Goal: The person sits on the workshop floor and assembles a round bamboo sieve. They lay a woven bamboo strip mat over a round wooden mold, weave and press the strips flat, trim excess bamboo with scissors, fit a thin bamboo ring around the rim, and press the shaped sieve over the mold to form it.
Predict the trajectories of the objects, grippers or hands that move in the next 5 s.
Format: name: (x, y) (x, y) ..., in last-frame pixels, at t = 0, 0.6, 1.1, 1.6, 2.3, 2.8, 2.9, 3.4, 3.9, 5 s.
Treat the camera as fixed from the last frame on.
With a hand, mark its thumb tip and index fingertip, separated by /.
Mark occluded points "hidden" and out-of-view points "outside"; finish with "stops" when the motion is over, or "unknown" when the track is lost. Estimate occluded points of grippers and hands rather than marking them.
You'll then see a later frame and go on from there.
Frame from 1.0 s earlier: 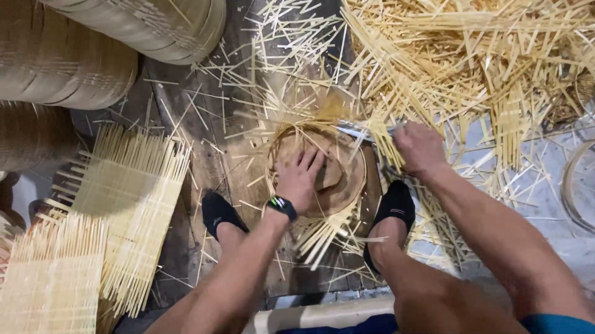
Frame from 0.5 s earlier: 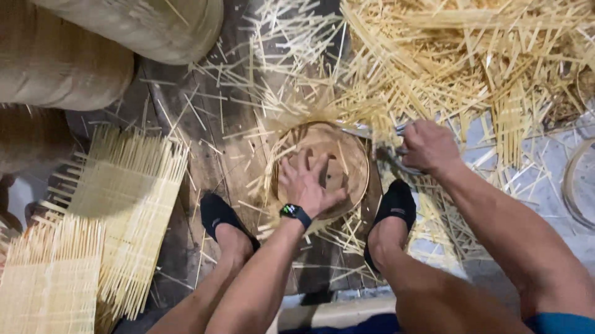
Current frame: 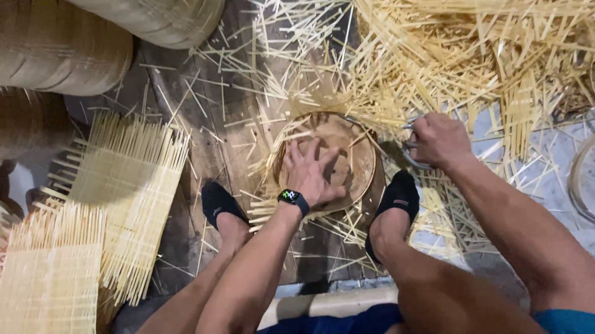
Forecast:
large metal scissors: (389, 135) (390, 119) (392, 134) (391, 141) (374, 124) (379, 141) (386, 143) (374, 128) (367, 128) (380, 131)
round wooden mold with handle: (328, 161) (326, 159) (320, 160) (313, 161) (319, 164) (317, 164) (316, 164) (314, 164) (321, 164) (320, 167)
round woven bamboo sieve: (324, 164) (323, 159) (319, 161) (312, 161) (318, 163) (316, 164) (314, 164) (313, 164) (321, 164) (319, 167)
left hand: (343, 193)/(337, 149) (349, 178)/(320, 129) (345, 171)/(322, 131) (341, 171)/(302, 135) (331, 185)/(303, 140) (327, 188)/(310, 140) (327, 188)/(308, 139) (335, 185)/(321, 142) (353, 177)/(327, 146) (319, 206)/(339, 170)
right hand: (407, 143)/(419, 130) (405, 135)/(411, 128) (410, 155)/(412, 139) (399, 149)/(411, 134) (398, 138)/(404, 134) (396, 145)/(400, 127) (401, 145)/(405, 130) (396, 140)/(408, 131) (400, 146)/(406, 128) (405, 144)/(406, 131)

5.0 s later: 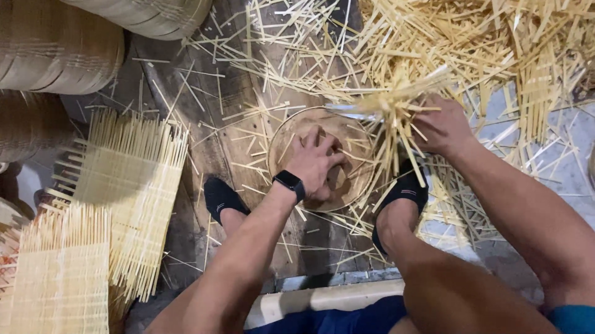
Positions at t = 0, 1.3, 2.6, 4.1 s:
large metal scissors: (383, 119) (480, 74) stops
round wooden mold with handle: (323, 159) (343, 155) (339, 137) (370, 126)
round woven bamboo sieve: (322, 159) (344, 152) (340, 137) (364, 105)
left hand: (323, 198)/(343, 161) (339, 98)/(327, 98) (321, 180)/(324, 174) (334, 150)/(328, 124)
right hand: (412, 130)/(413, 116) (388, 134)/(392, 133) (389, 148)/(388, 154) (373, 128)/(372, 115)

